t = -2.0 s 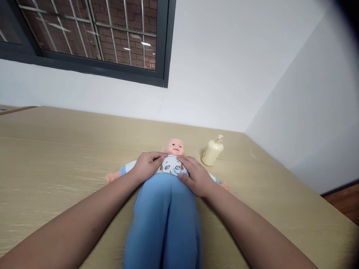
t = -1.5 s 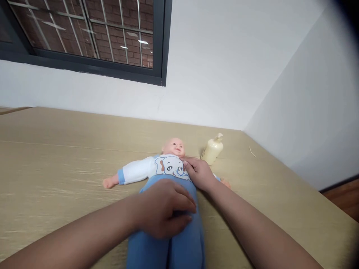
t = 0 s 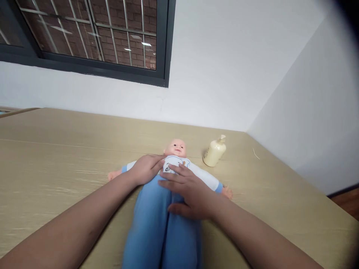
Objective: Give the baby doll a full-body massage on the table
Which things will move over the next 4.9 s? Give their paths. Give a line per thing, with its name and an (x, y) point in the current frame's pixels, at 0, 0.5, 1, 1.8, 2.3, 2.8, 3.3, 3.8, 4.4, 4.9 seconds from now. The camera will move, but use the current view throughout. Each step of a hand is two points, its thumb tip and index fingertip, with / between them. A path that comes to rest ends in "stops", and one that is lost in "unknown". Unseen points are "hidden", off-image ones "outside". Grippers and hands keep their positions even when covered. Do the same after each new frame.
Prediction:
left hand: (166, 161)/(172, 159) (165, 160)/(170, 157) (146, 173)/(148, 161) (130, 175)/(129, 170) (123, 169)/(124, 170) (120, 168)/(122, 164) (120, 162)/(121, 165) unknown
right hand: (167, 214)/(158, 184) (177, 179)/(178, 161) (192, 180)/(191, 173) (223, 192)/(223, 189) (220, 180)/(222, 181) (221, 172)/(220, 172) (220, 165)/(218, 168) (217, 171)/(220, 171) (219, 173)/(220, 171) (221, 166)/(219, 170)

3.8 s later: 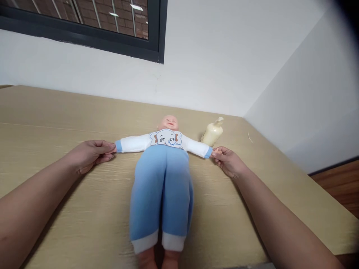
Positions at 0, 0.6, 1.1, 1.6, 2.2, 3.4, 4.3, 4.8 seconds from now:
right hand: (213, 153)/(216, 153) (215, 155)/(215, 153) (217, 148)/(215, 153) (213, 157)/(214, 155) (215, 153)/(213, 153) (212, 157)/(214, 154) (212, 158)/(214, 153) (208, 159)/(213, 154)

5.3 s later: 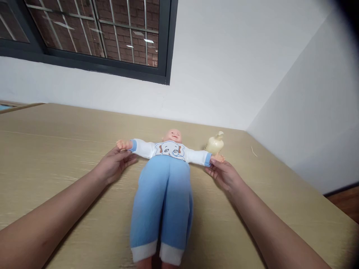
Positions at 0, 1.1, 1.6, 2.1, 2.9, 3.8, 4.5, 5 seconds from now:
baby doll in white top and blue pants: (168, 178) (171, 190) (170, 185) (170, 190) (170, 191) (169, 188) (170, 193) (169, 187)
left hand: (134, 151)/(134, 146) (157, 178)/(160, 157) (138, 156)/(142, 153) unknown
right hand: (211, 159)/(209, 155) (189, 179)/(191, 160) (204, 163)/(203, 159) (197, 170)/(198, 160) (195, 176)/(193, 160) (199, 169)/(200, 160) (194, 182)/(187, 163) (202, 167)/(200, 163)

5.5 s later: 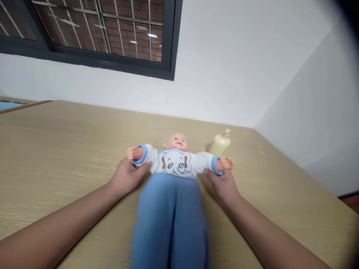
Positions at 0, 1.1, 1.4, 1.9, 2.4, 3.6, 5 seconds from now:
left hand: (152, 163)/(150, 160) (147, 154)/(148, 151) (147, 153)/(147, 149) (157, 172)/(162, 160) (154, 173)/(163, 159) (156, 172)/(162, 158) (148, 156)/(147, 154)
right hand: (203, 169)/(204, 159) (209, 165)/(208, 157) (208, 163)/(208, 156) (199, 179)/(197, 159) (198, 183)/(190, 163) (200, 178)/(198, 159) (209, 164)/(210, 156)

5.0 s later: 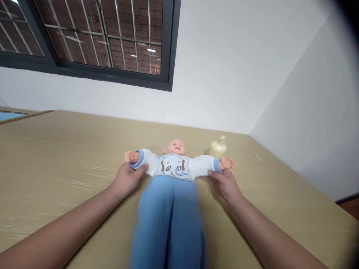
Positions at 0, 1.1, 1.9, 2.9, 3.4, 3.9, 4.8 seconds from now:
baby doll in white top and blue pants: (172, 194) (173, 195) (176, 189) (179, 189) stops
left hand: (148, 164)/(147, 162) (150, 165)/(150, 165) (148, 170)/(146, 189) (158, 225)/(173, 212) (169, 212)/(179, 196) (164, 229)/(179, 203) (158, 222)/(171, 204)
right hand: (207, 171)/(208, 162) (208, 172)/(208, 163) (210, 171)/(211, 163) (213, 169)/(213, 159) (199, 183)/(193, 161) (201, 179)/(200, 161) (208, 170)/(211, 159)

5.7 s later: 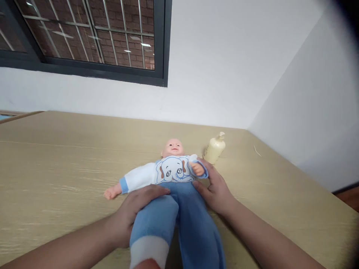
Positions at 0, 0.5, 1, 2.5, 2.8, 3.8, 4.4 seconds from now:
left hand: (160, 223)/(168, 192) (161, 242)/(177, 223) (161, 225)/(169, 196) (165, 241)/(181, 216) (159, 231)/(173, 205) (166, 218)/(176, 194) (164, 227)/(179, 209)
right hand: (195, 181)/(198, 160) (209, 163)/(205, 161) (208, 167)/(209, 161) (208, 161)/(200, 163) (209, 165)/(210, 157) (193, 181)/(192, 161) (212, 163)/(206, 166)

